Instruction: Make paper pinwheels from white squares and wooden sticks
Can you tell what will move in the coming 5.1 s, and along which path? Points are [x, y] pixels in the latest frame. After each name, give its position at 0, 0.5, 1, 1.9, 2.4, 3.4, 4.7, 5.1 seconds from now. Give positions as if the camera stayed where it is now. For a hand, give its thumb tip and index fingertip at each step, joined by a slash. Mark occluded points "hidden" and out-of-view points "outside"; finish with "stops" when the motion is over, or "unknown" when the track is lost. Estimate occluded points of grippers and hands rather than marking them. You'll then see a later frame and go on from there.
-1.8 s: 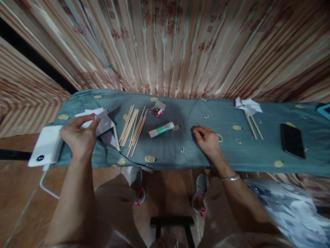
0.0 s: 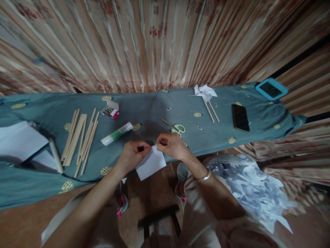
white paper square: [151, 162] [149, 144] [149, 140] [152, 143] [153, 143] [152, 141] [151, 144] [151, 144]
left hand: [152, 149]/[151, 154] [143, 139]/[145, 140] [145, 152]/[150, 149] [149, 159]/[150, 152] [148, 159]/[150, 152] [142, 150]/[146, 148] [154, 166]/[162, 155] [155, 166]/[161, 154]
right hand: [159, 146]/[157, 147] [158, 137]/[156, 137] [158, 149]/[153, 149] [161, 153]/[159, 149] [174, 146]/[169, 145] [154, 160]/[152, 153] [157, 139]/[156, 141] [157, 138]/[156, 141]

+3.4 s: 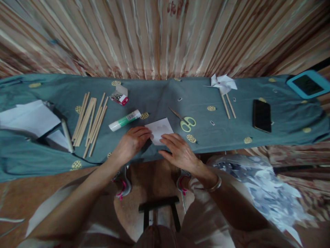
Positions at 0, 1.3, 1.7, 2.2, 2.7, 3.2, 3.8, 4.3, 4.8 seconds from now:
left hand: [148, 139]/[152, 138] [159, 156]/[168, 146] [160, 157]/[167, 145] [159, 156]/[166, 145] [159, 157]/[166, 145] [158, 157]/[166, 145] [156, 158]/[163, 145] [144, 161]/[149, 147] [148, 152]/[152, 136]
right hand: [159, 151]/[158, 143] [164, 130]/[163, 132] [164, 129]/[163, 132] [164, 129]/[163, 131] [165, 129]/[163, 129] [164, 131]/[163, 129] [177, 138]/[176, 129] [178, 138]/[175, 131] [166, 140]/[167, 140]

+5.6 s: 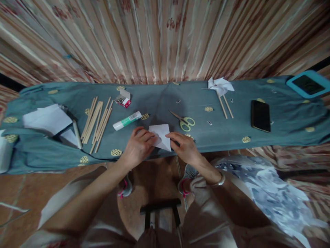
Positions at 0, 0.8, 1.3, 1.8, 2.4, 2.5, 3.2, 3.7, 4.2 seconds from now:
left hand: [153, 142]/[157, 139] [155, 149]/[156, 149] [156, 150]/[164, 140] [159, 158]/[167, 145] [158, 157]/[167, 145] [158, 157]/[167, 144] [158, 158]/[167, 144] [158, 158]/[167, 145] [148, 161]/[157, 148]
right hand: [172, 140]/[164, 137] [169, 143]/[169, 146] [169, 140]/[167, 139] [170, 140]/[168, 136] [170, 139]/[169, 135] [170, 139]/[169, 136] [166, 139]/[166, 133] [167, 139]/[166, 132] [173, 140]/[172, 133]

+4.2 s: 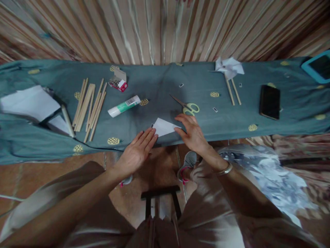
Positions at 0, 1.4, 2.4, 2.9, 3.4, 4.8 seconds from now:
white paper square: [164, 127] [160, 128] [153, 121] [150, 117] [145, 106] [132, 85]
green-handled scissors: [187, 106] [187, 106] [187, 106] [186, 107] [184, 108] [163, 125]
left hand: [148, 150]/[157, 136] [143, 151]/[149, 140] [152, 126]/[149, 134] [146, 119]/[142, 124] [139, 107]/[136, 115] [129, 89]/[129, 94]
right hand: [175, 127]/[173, 120] [167, 128]/[165, 123] [165, 128]/[164, 129] [186, 112]/[183, 107] [188, 113]/[186, 110] [160, 133]/[153, 126]

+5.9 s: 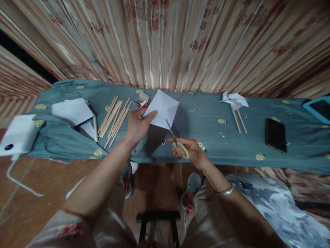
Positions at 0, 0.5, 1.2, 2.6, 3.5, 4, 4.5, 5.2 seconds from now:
white paper square: [162, 110] [163, 111] [166, 112] [160, 108] [175, 133] [175, 121] [175, 121] [159, 107]
green-handled scissors: [176, 142] [176, 141] [177, 141] [179, 142] [195, 130] [194, 127] [190, 131] [178, 140]
left hand: [159, 112]/[156, 116] [159, 113]/[157, 118] [161, 116]/[159, 120] [158, 111]/[155, 114] [172, 129]/[170, 132] [184, 132]/[180, 129] [178, 128]/[174, 126] [163, 114]/[158, 113]
right hand: [174, 149]/[168, 142] [172, 149]/[168, 143] [174, 147]/[169, 142] [176, 149]/[173, 145] [184, 139]/[188, 129] [182, 131]/[188, 125] [179, 134]/[183, 128] [171, 145]/[170, 141]

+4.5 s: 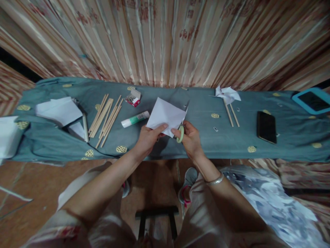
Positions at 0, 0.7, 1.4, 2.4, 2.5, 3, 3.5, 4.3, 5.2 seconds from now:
white paper square: [167, 117] [149, 103] [153, 106] [152, 106] [154, 108] [155, 109] [157, 111] [155, 109] [170, 132]
green-handled scissors: [182, 127] [170, 137] [166, 141] [166, 140] [166, 139] [167, 139] [168, 138] [167, 139] [192, 119]
left hand: [169, 125]/[166, 123] [154, 111]/[149, 110] [157, 113]/[152, 113] [156, 115]/[152, 114] [157, 117]/[153, 115] [159, 118]/[155, 118] [160, 119]/[156, 119] [158, 117]/[154, 118] [168, 136]/[168, 134]
right hand: [171, 130]/[176, 124] [163, 141]/[162, 138] [157, 149]/[158, 144] [158, 149]/[160, 143] [158, 149]/[161, 143] [159, 148]/[162, 143] [159, 147]/[162, 142] [159, 147]/[162, 144] [180, 122]/[182, 118]

